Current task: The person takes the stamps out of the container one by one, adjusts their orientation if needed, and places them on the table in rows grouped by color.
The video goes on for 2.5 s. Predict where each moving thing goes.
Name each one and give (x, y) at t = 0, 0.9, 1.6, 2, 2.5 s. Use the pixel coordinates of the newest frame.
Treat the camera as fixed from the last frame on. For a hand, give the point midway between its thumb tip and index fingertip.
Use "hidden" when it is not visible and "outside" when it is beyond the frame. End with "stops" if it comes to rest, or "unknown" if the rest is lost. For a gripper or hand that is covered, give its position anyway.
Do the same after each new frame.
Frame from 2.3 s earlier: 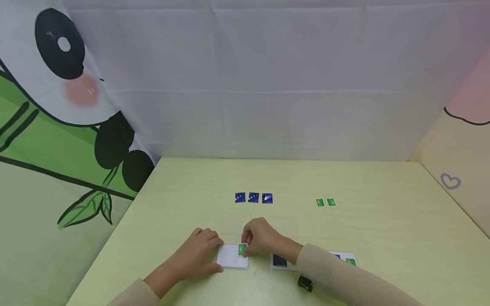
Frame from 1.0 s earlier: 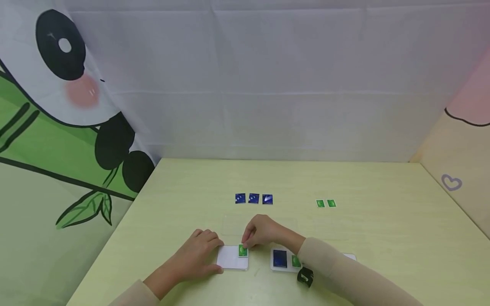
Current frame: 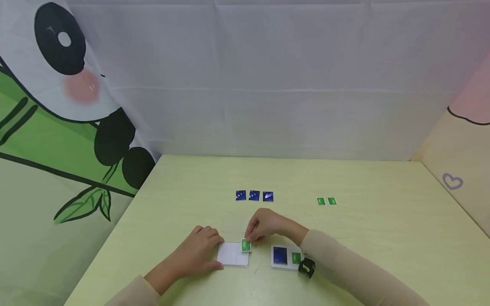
green stamp with white border: (246, 246) (254, 238) (263, 228) (265, 226) (268, 225)
left hand: (217, 253) (221, 250) (227, 245) stops
right hand: (241, 240) (248, 232) (256, 223) (260, 222) (261, 221)

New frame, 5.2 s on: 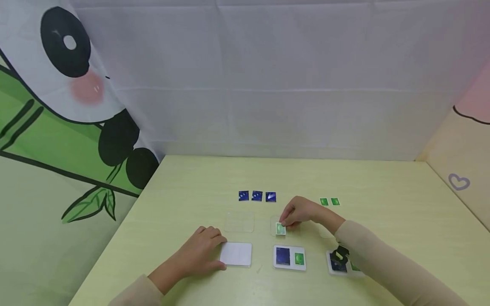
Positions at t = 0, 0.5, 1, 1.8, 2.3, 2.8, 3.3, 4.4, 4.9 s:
green stamp with white border: (280, 229) (283, 226) (281, 228) (284, 225) (286, 222) (289, 218) (292, 216) (299, 214) (301, 212)
right hand: (274, 223) (276, 220) (276, 222) (278, 219) (280, 216) (283, 213) (285, 210) (292, 208) (294, 206)

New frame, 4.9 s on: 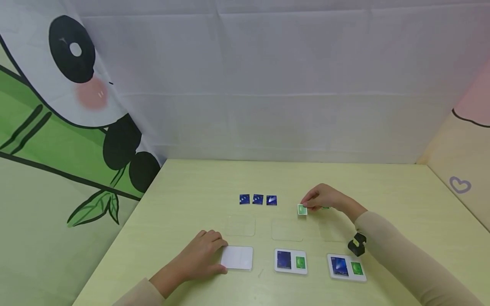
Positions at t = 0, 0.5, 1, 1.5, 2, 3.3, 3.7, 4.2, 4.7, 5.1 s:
green stamp with white border: (302, 210) (304, 207) (309, 205) (313, 203) stops
left hand: (221, 257) (221, 257) (221, 257) (221, 257) (221, 257) (221, 256) (222, 256) (229, 254) (237, 250) (240, 248)
right hand: (296, 204) (298, 202) (302, 201) (306, 199) (309, 199) (312, 200) (313, 205) (310, 216) (311, 223) (310, 232)

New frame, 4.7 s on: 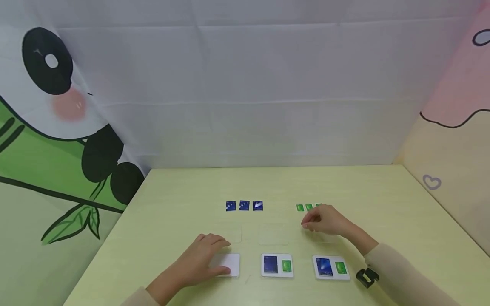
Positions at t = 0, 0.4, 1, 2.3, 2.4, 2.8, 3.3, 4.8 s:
left hand: (223, 257) (226, 255) (229, 250) (240, 247) (241, 247) (245, 247) (251, 250) (257, 258)
right hand: (296, 225) (296, 234) (292, 240) (284, 252) (284, 252) (282, 257) (280, 261) (280, 264)

